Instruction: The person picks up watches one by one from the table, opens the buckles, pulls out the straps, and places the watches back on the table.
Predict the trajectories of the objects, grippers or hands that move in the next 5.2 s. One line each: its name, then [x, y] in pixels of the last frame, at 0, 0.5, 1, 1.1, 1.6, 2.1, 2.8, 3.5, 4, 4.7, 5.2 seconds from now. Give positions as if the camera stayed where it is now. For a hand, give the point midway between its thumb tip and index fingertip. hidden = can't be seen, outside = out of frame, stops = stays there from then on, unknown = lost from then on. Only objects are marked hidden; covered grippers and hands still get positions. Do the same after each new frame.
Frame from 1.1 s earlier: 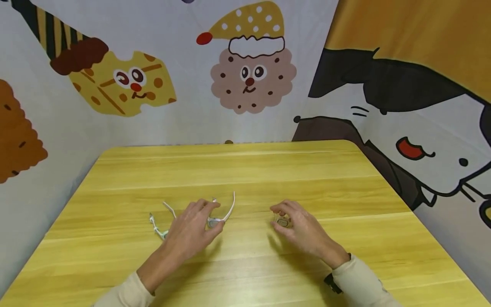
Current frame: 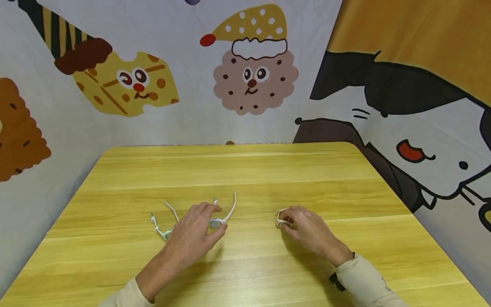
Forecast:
cream wristwatch: [282, 218] [280, 219] [277, 220] [276, 220] [272, 224] [263, 227] [251, 230] [241, 237] [245, 236] [248, 239] [249, 239]
left hand: [225, 219] [228, 222] [229, 222] [229, 223] [231, 221] [234, 221] [249, 230] [246, 237] [248, 240] stops
right hand: [280, 226] [278, 226] [274, 229] [274, 230] [269, 236] [259, 243] [243, 253] [247, 245] [248, 236] [252, 242] [253, 242]

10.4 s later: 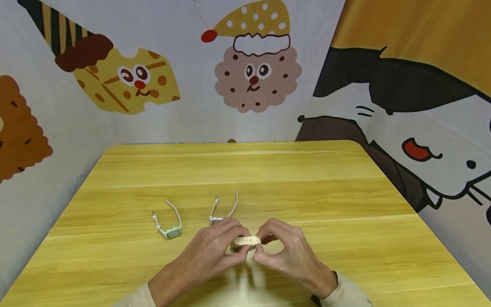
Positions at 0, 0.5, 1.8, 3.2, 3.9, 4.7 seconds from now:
cream wristwatch: [245, 243] [245, 244] [244, 242] [249, 238] [250, 237] [249, 233]
right hand: [260, 246] [259, 248] [259, 243] [253, 241] [256, 238] [257, 234]

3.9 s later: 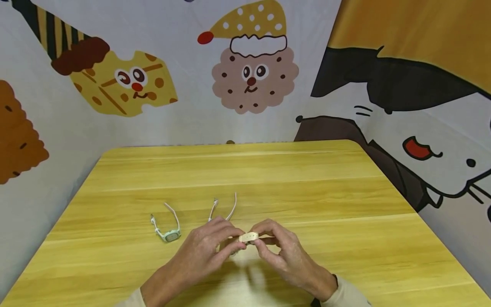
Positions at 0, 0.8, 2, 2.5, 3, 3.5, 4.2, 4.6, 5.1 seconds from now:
right hand: [254, 240] [256, 235] [251, 232] [248, 236] [252, 234] [252, 233] [247, 234] [242, 235] [245, 229]

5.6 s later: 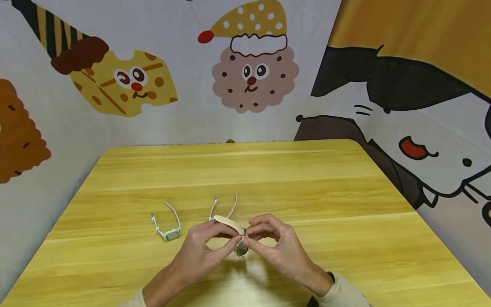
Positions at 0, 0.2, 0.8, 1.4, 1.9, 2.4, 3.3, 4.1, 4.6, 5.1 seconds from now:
cream wristwatch: [241, 240] [241, 239] [242, 244] [246, 249] [245, 251] [245, 252] [242, 251] [243, 248] [243, 245] [240, 245]
left hand: [242, 240] [241, 241] [242, 240] [245, 245] [241, 242] [240, 242] [233, 237] [227, 231] [224, 228] [234, 229]
right hand: [247, 235] [247, 238] [248, 242] [249, 243] [251, 248] [253, 250] [251, 249] [252, 246] [253, 246] [247, 243]

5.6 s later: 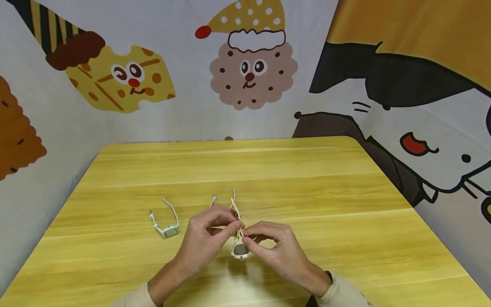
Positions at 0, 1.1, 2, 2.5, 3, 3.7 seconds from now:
cream wristwatch: [240, 240] [253, 226] [279, 215] stops
left hand: [241, 227] [245, 211] [239, 215] [251, 224] [253, 231] [249, 226]
right hand: [243, 241] [254, 222] [281, 210] [283, 213] [282, 213] [278, 207]

